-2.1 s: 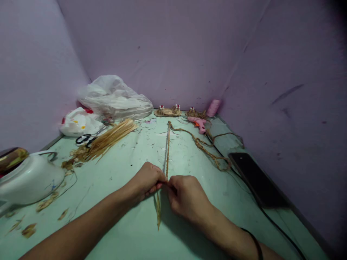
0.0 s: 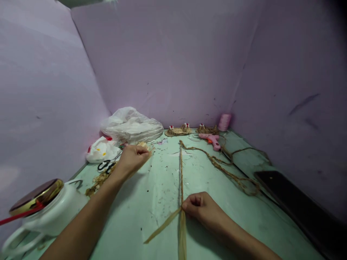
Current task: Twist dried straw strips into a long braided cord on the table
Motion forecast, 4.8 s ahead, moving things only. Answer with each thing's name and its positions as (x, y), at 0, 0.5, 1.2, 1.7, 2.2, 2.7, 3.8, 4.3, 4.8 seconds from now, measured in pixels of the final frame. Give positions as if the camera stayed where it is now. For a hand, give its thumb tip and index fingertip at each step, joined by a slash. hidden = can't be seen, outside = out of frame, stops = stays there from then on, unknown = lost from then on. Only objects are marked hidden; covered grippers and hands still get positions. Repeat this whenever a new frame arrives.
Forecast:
dried straw strip: hidden (128, 183) (153, 177) (181, 210) (178, 207) (180, 209) (173, 256) (166, 259) (165, 258)
left hand: (149, 155)/(149, 157) (142, 156)/(143, 157) (149, 182)/(153, 182) (179, 211)/(176, 213) (174, 204)/(174, 211) (179, 209)/(176, 216) (188, 216)/(180, 204) (184, 209)/(179, 211) (183, 210)/(180, 213)

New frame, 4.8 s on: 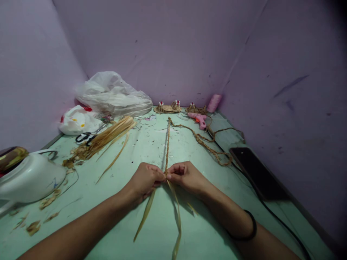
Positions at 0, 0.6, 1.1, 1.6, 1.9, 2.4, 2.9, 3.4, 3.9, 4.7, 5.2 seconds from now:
left hand: (165, 178)/(162, 180) (166, 180)/(162, 182) (166, 178)/(165, 184) (169, 178)/(167, 184) (167, 180)/(167, 186) (165, 182)/(166, 186) (163, 180)/(165, 187) (164, 209)/(169, 202) (167, 179)/(167, 185) (163, 182)/(162, 187) (166, 182)/(164, 187)
right hand: (166, 178)/(166, 179) (168, 184)/(171, 192) (166, 188)/(166, 192) (164, 177)/(165, 174) (161, 185)/(167, 191) (163, 184)/(167, 188) (161, 177)/(168, 186) (160, 175)/(159, 180) (163, 178)/(165, 187) (171, 181)/(171, 188) (166, 197)/(163, 201)

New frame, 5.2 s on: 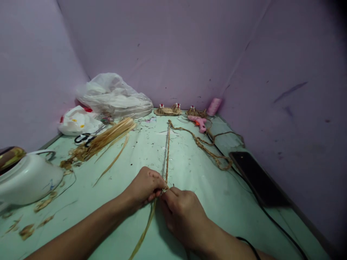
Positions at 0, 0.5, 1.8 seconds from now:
right hand: (165, 201)/(162, 206) (167, 179)/(168, 182) (167, 189)/(168, 191)

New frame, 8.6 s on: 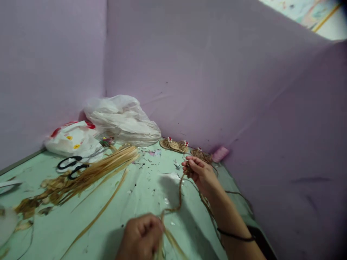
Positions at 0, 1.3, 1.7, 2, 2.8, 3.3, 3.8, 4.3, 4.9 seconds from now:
braided straw cord: (181, 189) (187, 182) (193, 172) (171, 185) (180, 179) (175, 179) (169, 187) (168, 193) (173, 191)
left hand: (160, 209)/(156, 230) (164, 171)/(160, 176) (165, 176)/(161, 181) (164, 184)/(156, 190) (169, 196)/(181, 193) (162, 176)/(161, 180) (162, 176)/(164, 180) (162, 190)/(161, 196) (165, 197)/(166, 204)
right hand: (189, 161)/(188, 160) (204, 179)/(207, 177) (197, 181)/(192, 170) (168, 198)/(162, 193) (183, 176)/(177, 182) (189, 178)/(186, 180) (173, 187)/(172, 189) (171, 190)/(166, 189) (178, 192)/(175, 193)

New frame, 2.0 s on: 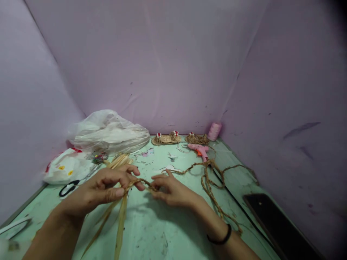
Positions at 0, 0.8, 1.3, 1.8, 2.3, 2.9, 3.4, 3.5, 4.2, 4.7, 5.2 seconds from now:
braided straw cord: (149, 184) (161, 174) (158, 175) (155, 185) (155, 190) (160, 187) (172, 165) (171, 160) (169, 156) (169, 155) (170, 160)
left hand: (126, 189)/(125, 195) (153, 193)/(165, 188) (147, 176)/(148, 180) (149, 176)/(152, 179) (150, 189)/(150, 195) (153, 195)/(155, 201) (171, 170)/(172, 172) (170, 167)/(172, 169) (169, 160)/(168, 162) (169, 163)/(169, 164) (167, 162)/(168, 165)
right hand: (154, 195)/(149, 192) (161, 171)/(160, 178) (166, 171)/(166, 174) (152, 185)/(156, 186) (153, 188)/(151, 187) (165, 187)/(163, 188) (172, 160)/(171, 162) (172, 157)/(171, 159) (172, 155)/(170, 159) (170, 157)/(167, 152) (175, 165)/(175, 169)

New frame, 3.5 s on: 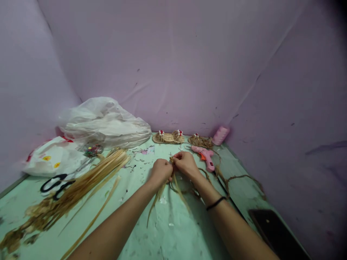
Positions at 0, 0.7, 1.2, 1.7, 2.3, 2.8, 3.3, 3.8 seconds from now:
left hand: (171, 170)/(173, 172) (170, 162)/(168, 163) (170, 164)/(169, 165) (167, 163)/(168, 166) (167, 163)/(169, 165) (166, 166)/(167, 169) (168, 166)/(168, 167) (168, 165)/(169, 166)
right hand: (174, 158)/(172, 160) (174, 156)/(171, 160) (171, 158)/(169, 152) (178, 168)/(176, 172) (181, 189)/(177, 190) (190, 174)/(189, 178) (190, 184)/(188, 186) (171, 162)/(169, 162)

